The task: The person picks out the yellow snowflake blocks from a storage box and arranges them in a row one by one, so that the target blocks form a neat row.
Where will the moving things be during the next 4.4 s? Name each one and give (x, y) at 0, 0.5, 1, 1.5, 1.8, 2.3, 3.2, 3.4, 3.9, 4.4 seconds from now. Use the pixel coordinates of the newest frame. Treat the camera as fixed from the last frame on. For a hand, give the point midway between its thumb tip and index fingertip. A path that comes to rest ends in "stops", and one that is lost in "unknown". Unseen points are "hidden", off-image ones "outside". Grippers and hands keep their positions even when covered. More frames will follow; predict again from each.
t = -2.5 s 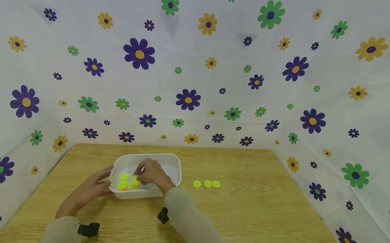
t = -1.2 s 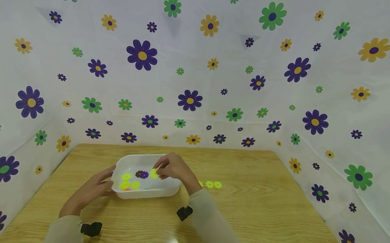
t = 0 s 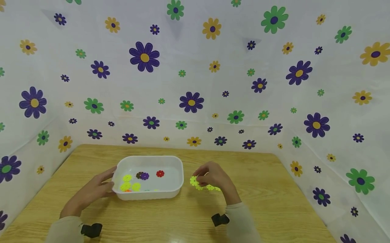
yellow snowflake block: (194, 181) (210, 182) (224, 182) (230, 184) (230, 186) stops
right hand: (196, 176) (213, 178) (226, 179) (232, 180) (232, 182) (230, 184) (228, 183) (229, 183) (228, 183) (224, 178)

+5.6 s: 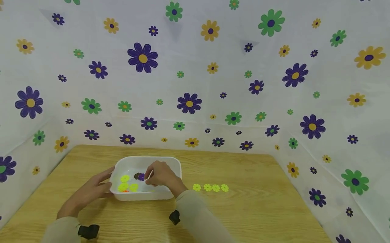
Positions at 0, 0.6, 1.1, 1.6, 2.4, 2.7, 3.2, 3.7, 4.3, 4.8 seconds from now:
yellow snowflake block: (133, 188) (133, 188) (133, 188) (132, 187) (129, 186) (130, 187) (134, 185) (138, 180) (146, 178) (159, 178)
right hand: (148, 180) (140, 182) (135, 182) (136, 184) (134, 184) (134, 185) (138, 181) (143, 175) (150, 173) (162, 173)

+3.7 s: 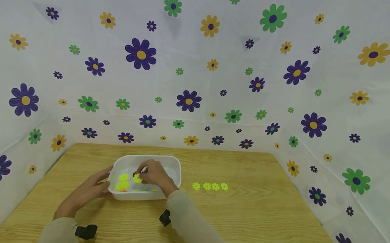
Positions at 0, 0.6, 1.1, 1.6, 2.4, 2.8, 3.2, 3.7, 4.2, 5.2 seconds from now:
yellow snowflake block: (137, 179) (145, 177) (157, 178) (169, 181) (190, 181) (201, 181) (208, 182) (219, 182) (227, 183) (235, 185)
right hand: (141, 174) (149, 172) (161, 172) (172, 176) (192, 176) (202, 176) (210, 177) (220, 177) (229, 179) (237, 181)

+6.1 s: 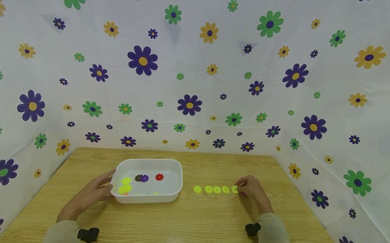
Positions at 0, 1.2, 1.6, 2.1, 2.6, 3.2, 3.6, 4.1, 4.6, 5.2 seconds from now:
right hand: (237, 186) (236, 186) (222, 177) (175, 176) (148, 179) (139, 181) (136, 183) (132, 187) stops

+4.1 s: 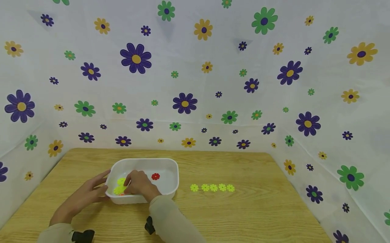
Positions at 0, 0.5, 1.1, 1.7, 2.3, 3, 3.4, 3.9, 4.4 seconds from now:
yellow snowflake block: (122, 189) (123, 188) (123, 188) (123, 188) (124, 189) (137, 184) (150, 183) (170, 184) (190, 186)
right hand: (128, 187) (125, 189) (125, 187) (126, 187) (127, 187) (140, 179) (153, 177) (172, 179) (191, 179)

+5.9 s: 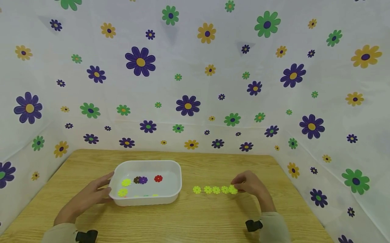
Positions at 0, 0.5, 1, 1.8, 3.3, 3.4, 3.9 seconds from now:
yellow snowflake block: (233, 189) (238, 188) (244, 190) (245, 190) (242, 191) stops
right hand: (233, 183) (240, 182) (245, 184) (246, 186) (243, 186) stops

